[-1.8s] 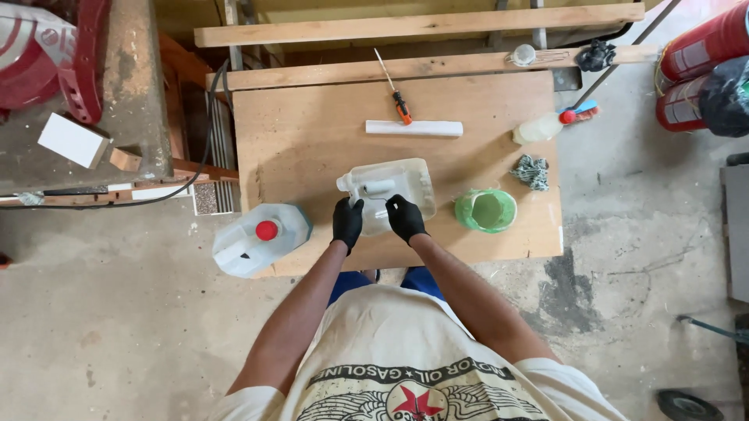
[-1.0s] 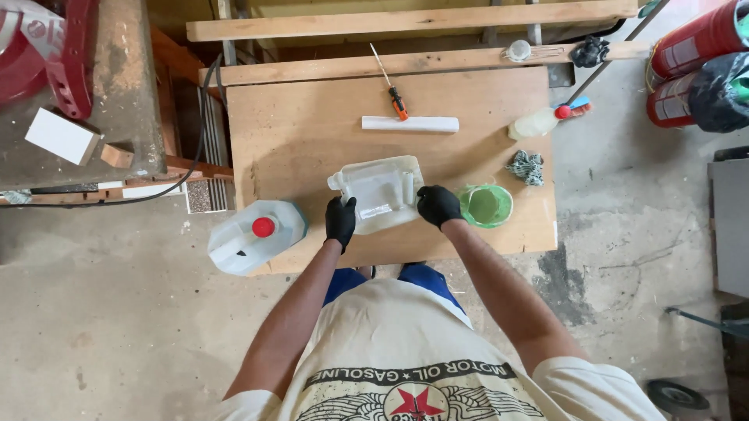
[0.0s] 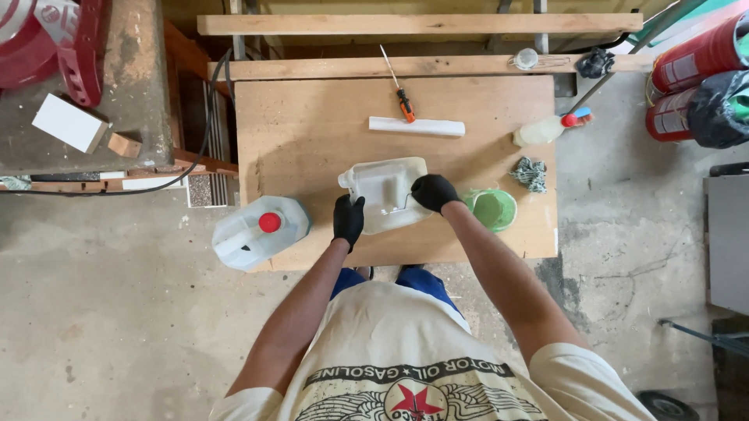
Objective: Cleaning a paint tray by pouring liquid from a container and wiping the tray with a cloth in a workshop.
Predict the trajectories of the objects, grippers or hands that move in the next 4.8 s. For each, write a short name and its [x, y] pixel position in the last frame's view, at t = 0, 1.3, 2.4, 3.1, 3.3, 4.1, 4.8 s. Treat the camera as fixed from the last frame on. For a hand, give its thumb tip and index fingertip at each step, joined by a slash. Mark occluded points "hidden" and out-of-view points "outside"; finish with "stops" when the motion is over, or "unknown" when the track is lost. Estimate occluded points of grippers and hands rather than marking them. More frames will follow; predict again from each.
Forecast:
small white paint roller with black handle: [390, 195] [377, 184] [377, 209] [375, 202] [384, 213] [380, 206] [524, 188]
right hand: [412, 189]/[415, 187] [388, 199]/[382, 196] [390, 222]/[386, 216] [387, 213]/[383, 211] [398, 227]/[394, 223] [392, 219]/[387, 215] [518, 231]/[526, 226]

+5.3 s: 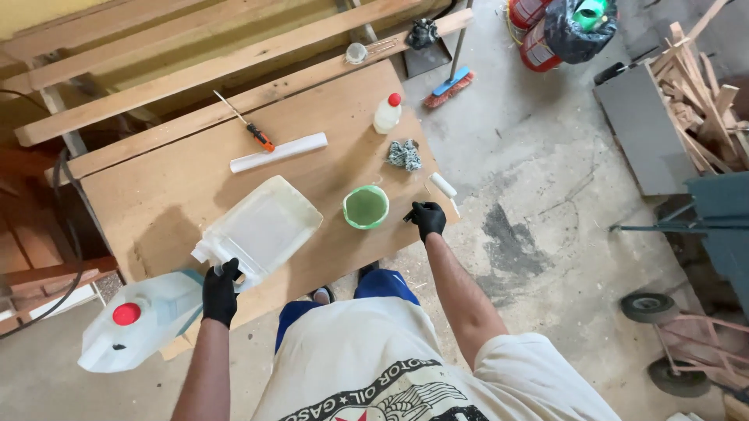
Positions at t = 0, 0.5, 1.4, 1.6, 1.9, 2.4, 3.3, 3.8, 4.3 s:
white cut-open plastic jug tray: [262, 230] [256, 218] [555, 110] [610, 79] [638, 23] outside outside outside outside
left hand: [233, 257]/[230, 264] [225, 255]/[219, 262] [527, 136]/[512, 141] [590, 104]/[572, 110] [630, 42]/[608, 48] outside outside outside outside
right hand: [411, 203]/[420, 204] [405, 202]/[412, 205] [554, 241]/[553, 244] [620, 221]/[614, 228] [700, 165]/[692, 173] outside outside outside outside

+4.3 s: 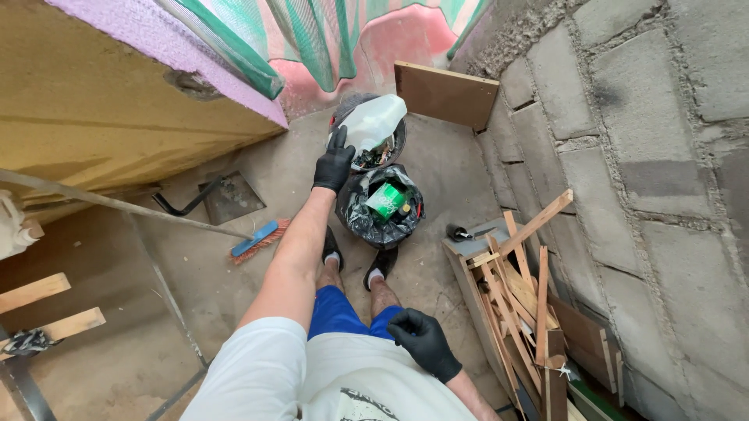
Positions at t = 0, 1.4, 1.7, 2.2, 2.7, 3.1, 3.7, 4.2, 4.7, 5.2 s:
white cut-open plastic jug tray: [370, 123] [286, 201] [143, 418] outside outside outside outside outside outside outside
left hand: [345, 155]/[350, 153] [276, 243]/[274, 235] outside outside outside outside outside outside outside outside
right hand: [389, 327]/[389, 329] [375, 357]/[376, 359] outside outside outside outside outside outside outside outside

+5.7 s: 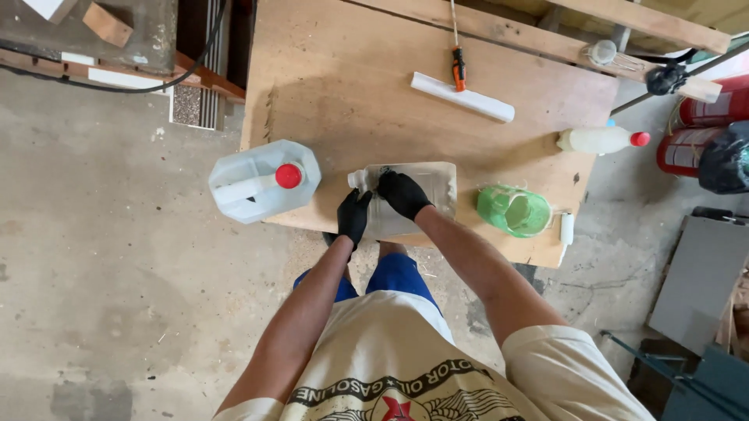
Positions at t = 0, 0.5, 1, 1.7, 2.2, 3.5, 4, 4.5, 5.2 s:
grey-and-white patterned cloth: [383, 180] [434, 187] [399, 203] [414, 173] [414, 209] [390, 173] [388, 211] [397, 203] [399, 220]
left hand: [373, 188]/[359, 187] [371, 185]/[357, 184] [377, 190]/[365, 185] [375, 187]/[359, 185] [373, 184]/[356, 184] [374, 203]/[364, 186] [376, 183]/[360, 183] [382, 189]/[366, 188] [382, 194]/[363, 184]
right hand: [382, 187]/[379, 176] [427, 196]/[429, 195] [393, 210]/[397, 208] [404, 180]/[404, 183] [417, 213]/[418, 212] [387, 179]/[384, 174] [388, 212]/[387, 202] [391, 208]/[388, 201] [397, 221]/[394, 215]

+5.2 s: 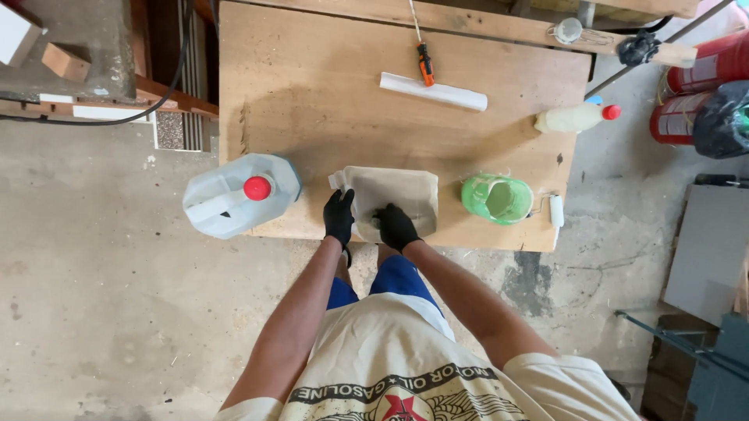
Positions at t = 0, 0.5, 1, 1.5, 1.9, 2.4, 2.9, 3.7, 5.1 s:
white cut-open plastic jug tray: [387, 203] [392, 198] [384, 190] [384, 190] [384, 190] [380, 185] [381, 186] [380, 186] [378, 181]
grey-and-white patterned cloth: [379, 219] [361, 209] [397, 211] [384, 236] [373, 232] [344, 173] [345, 173] [406, 161] [405, 151]
left hand: [362, 194]/[344, 187] [357, 185]/[341, 186] [343, 199]/[321, 193] [354, 224]/[365, 222] [361, 216]/[367, 227] [344, 192]/[331, 182] [341, 198]/[341, 183] [338, 193]/[338, 185] [341, 185]/[335, 184]
right hand: [383, 221]/[380, 215] [361, 213]/[361, 205] [409, 209]/[405, 201] [393, 233]/[391, 220] [376, 251]/[378, 227] [356, 179]/[349, 170] [359, 186]/[355, 173] [397, 179]/[398, 183] [398, 165]/[396, 163]

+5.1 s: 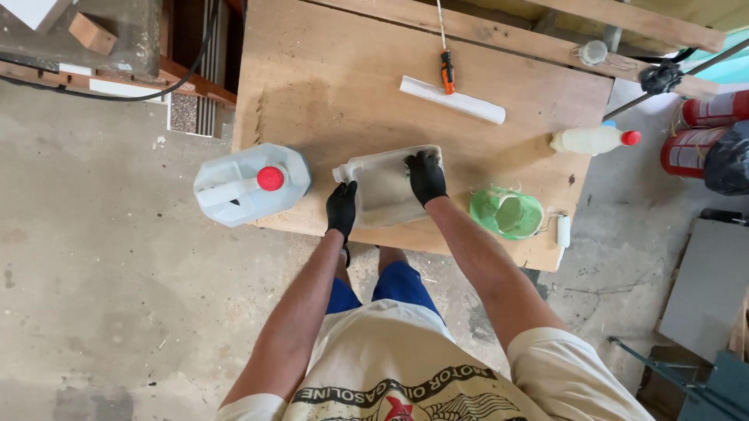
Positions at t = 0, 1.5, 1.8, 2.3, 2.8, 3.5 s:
grey-and-white patterned cloth: [420, 158] [410, 200] [364, 189] [356, 173] [361, 174] [399, 211]
left hand: [355, 185]/[348, 183] [350, 203]/[352, 186] stops
right hand: [412, 171]/[410, 170] [407, 208]/[405, 206] [372, 196]/[370, 190] [359, 183]/[358, 175] [363, 183]/[364, 180] [401, 212]/[401, 210]

